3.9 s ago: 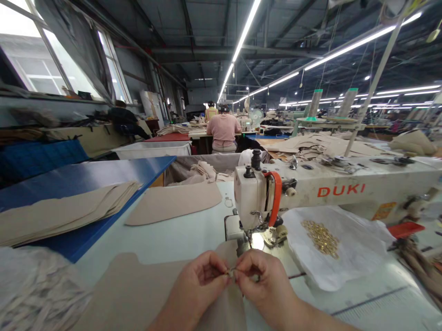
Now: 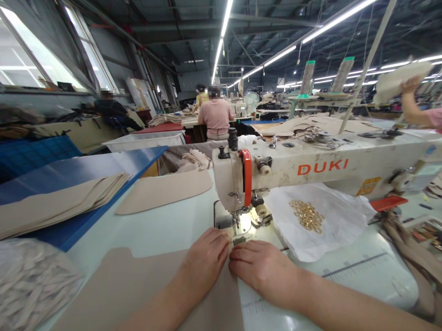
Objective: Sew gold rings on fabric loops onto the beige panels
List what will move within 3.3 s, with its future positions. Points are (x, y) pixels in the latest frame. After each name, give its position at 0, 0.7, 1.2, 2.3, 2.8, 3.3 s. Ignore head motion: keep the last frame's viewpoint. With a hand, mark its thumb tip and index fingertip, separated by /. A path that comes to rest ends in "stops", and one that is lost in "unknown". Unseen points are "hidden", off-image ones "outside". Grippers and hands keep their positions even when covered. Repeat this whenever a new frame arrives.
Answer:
beige fabric panel: (156, 292) (150, 296) (172, 271) (171, 267) (169, 266) (174, 264)
left hand: (229, 241)/(232, 252) (226, 247)/(233, 249) (234, 231)/(240, 236) (234, 228)/(241, 228) unknown
right hand: (233, 274)/(232, 274) (232, 267)/(231, 263) (241, 249)/(239, 245) (241, 246)/(239, 242) (239, 253)/(239, 250) (239, 247)/(238, 243)

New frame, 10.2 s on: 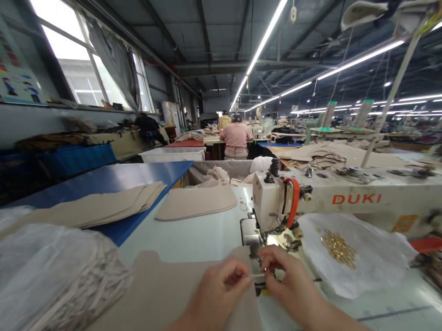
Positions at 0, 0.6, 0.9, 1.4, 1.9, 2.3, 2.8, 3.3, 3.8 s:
gold ring: (263, 270) (254, 264) (255, 263) (252, 265) (251, 264) (250, 272) (250, 275) (246, 276) (252, 270)
beige fabric loop: hidden (248, 265) (250, 268) (249, 268) (248, 264) (248, 271) (245, 276) (243, 276) (248, 271)
left hand: (248, 278)/(249, 286) (243, 271)/(242, 279) (246, 275)/(245, 284) (247, 271)/(248, 280) (247, 268)/(247, 272) (250, 266)/(248, 270) (254, 274)/(246, 274) (240, 281)/(240, 277) (249, 276)/(243, 273)
right hand: (272, 276)/(259, 262) (257, 270)/(255, 265) (260, 267)/(255, 267) (260, 267)/(250, 265) (258, 270)/(246, 262) (249, 272)/(251, 272) (250, 273)/(251, 274) (248, 286)/(252, 283) (255, 276)/(257, 281)

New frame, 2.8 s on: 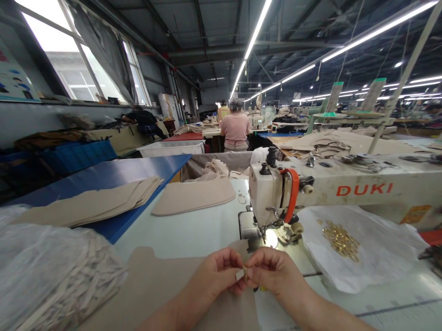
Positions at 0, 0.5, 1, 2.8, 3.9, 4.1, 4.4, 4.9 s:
beige fabric panel: (169, 294) (169, 294) (169, 294) (187, 303) (191, 293) stops
beige fabric loop: (240, 274) (239, 272) (244, 268) (260, 255) hidden hidden hidden hidden
left hand: (250, 272)/(242, 271) (236, 277)/(236, 274) (245, 274)/(238, 270) (256, 260)/(261, 271) (258, 258)/(261, 270) (261, 258)/(263, 269) (263, 257)/(264, 268) (264, 257)/(266, 266)
right hand: (245, 272)/(247, 271) (244, 284)/(248, 280) (251, 273)/(254, 278) unknown

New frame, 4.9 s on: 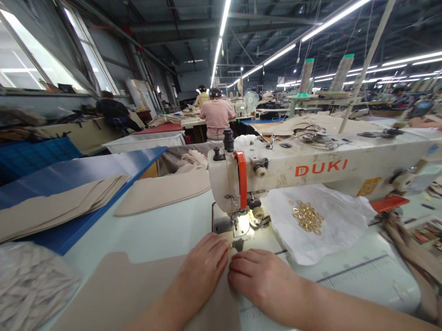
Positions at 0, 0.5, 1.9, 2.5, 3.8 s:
beige fabric panel: (153, 294) (151, 296) (173, 262) (165, 271) (164, 270)
left hand: (229, 247)/(233, 255) (230, 247)/(232, 256) (232, 225)/(238, 228) (229, 231)/(237, 228) (231, 228)/(236, 227)
right hand: (231, 290)/(236, 291) (232, 279)/(232, 273) (240, 246)/(239, 243) (239, 254)/(240, 252) (241, 249)/(238, 248)

